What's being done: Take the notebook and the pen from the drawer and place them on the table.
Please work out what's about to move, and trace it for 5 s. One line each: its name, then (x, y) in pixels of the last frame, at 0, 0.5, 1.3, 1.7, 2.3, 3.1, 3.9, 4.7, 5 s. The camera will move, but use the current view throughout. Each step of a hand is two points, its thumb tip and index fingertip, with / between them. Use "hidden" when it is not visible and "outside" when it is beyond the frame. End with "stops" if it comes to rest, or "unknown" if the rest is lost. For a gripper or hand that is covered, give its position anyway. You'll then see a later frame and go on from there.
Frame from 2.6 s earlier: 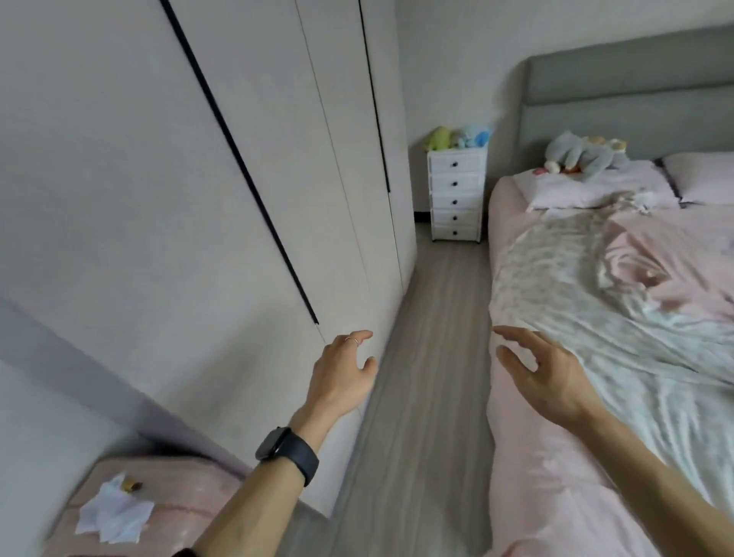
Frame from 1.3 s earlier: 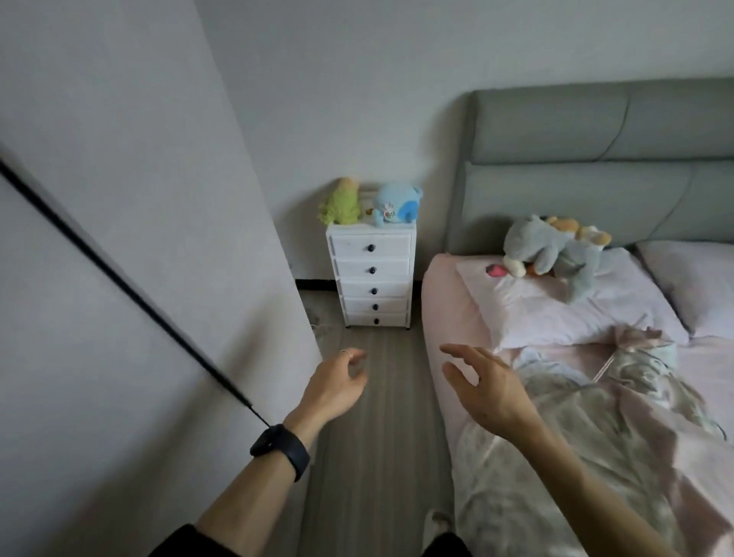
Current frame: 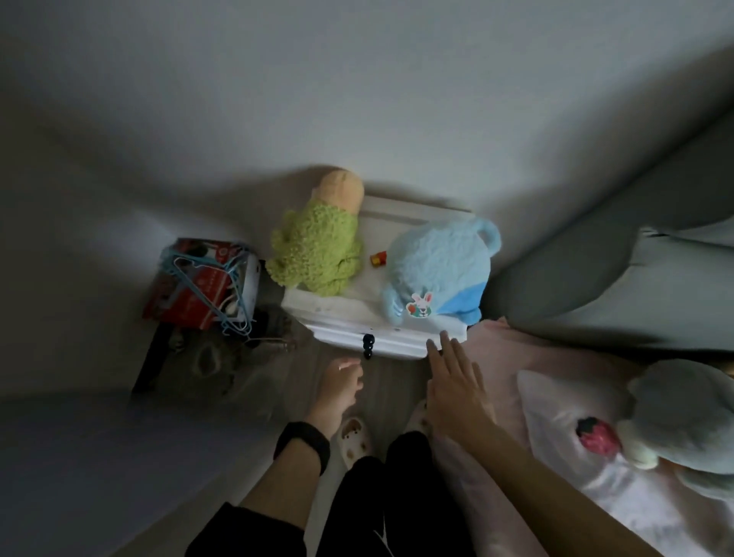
white plastic drawer with black knob: (369, 336) (365, 337) (360, 393) (362, 391) (362, 391) (362, 391) (362, 391) (369, 349) (371, 357)
purple illustrated notebook: hidden hidden (333, 356) (333, 356) (346, 357) (349, 362) (250, 528) (298, 521) (305, 551)
black pen: hidden hidden (377, 364) (377, 364) (382, 363) (390, 376) (367, 463) (386, 357) (371, 403)
left hand: (357, 368)/(361, 362) (370, 340)/(370, 339) (342, 439)/(345, 437) (331, 379)/(332, 380) (337, 352)/(317, 346) (327, 345)/(324, 357) outside (278, 554)/outside outside
right hand: (432, 376)/(433, 334) (426, 374)/(433, 323) (399, 388)/(434, 325) (407, 383)/(405, 374) (388, 354)/(393, 359) (387, 374)/(392, 378) (364, 457)/(370, 466) (383, 352)/(390, 345) (368, 395)/(373, 394)

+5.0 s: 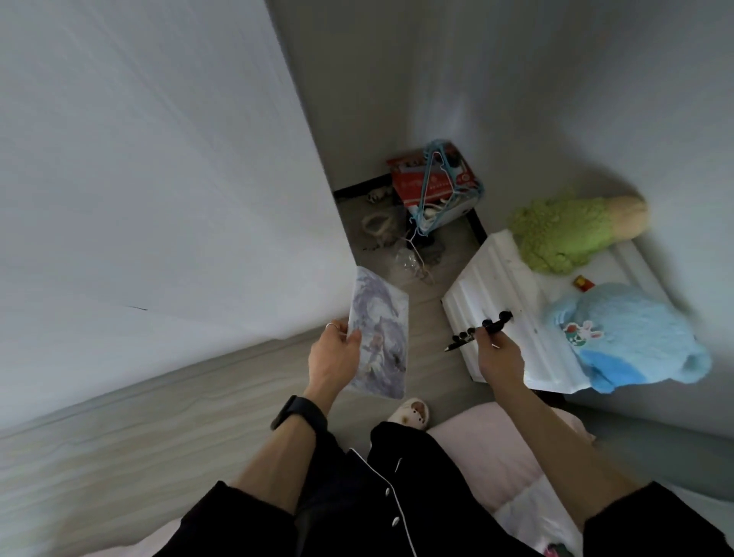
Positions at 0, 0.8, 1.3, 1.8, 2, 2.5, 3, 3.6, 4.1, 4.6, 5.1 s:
purple illustrated notebook: (378, 334) outside outside outside outside outside outside outside hidden hidden hidden
black pen: (475, 334) (65, 415) outside outside outside outside outside outside hidden hidden hidden
left hand: (356, 328)/(352, 335) outside outside outside outside outside outside outside unknown
right hand: (480, 328)/(477, 335) (61, 408)/(72, 418) outside outside outside outside outside outside unknown

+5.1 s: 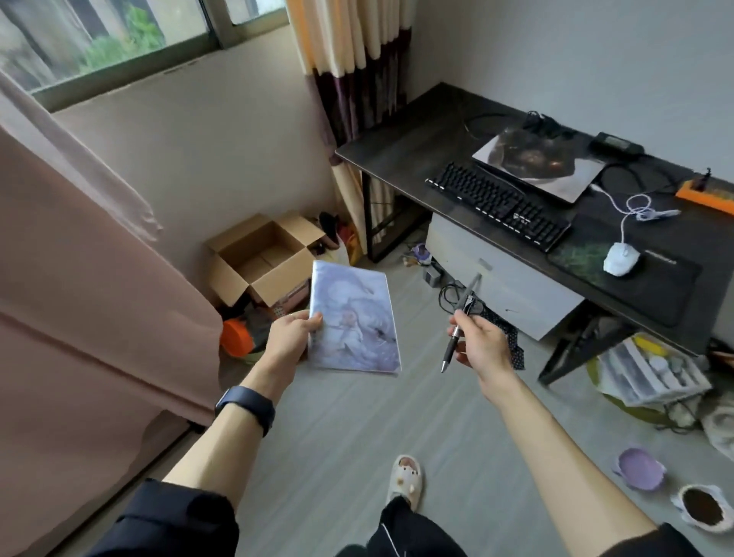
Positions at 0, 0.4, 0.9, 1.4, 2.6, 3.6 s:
purple illustrated notebook: (353, 318) (354, 200) (386, 129) (413, 128) (403, 151) (402, 152)
black pen: (458, 333) (444, 209) (443, 148) (462, 140) (426, 159) (421, 158)
left hand: (323, 316)/(333, 319) (330, 202)/(335, 202) (366, 128)/(370, 132) (400, 122)/(400, 125) (395, 142)/(388, 144) (388, 144)/(389, 140)
right hand: (457, 315)/(448, 325) (443, 195)/(436, 203) (446, 136)/(440, 141) (465, 132)/(459, 136) (422, 157)/(430, 159) (421, 158)/(425, 162)

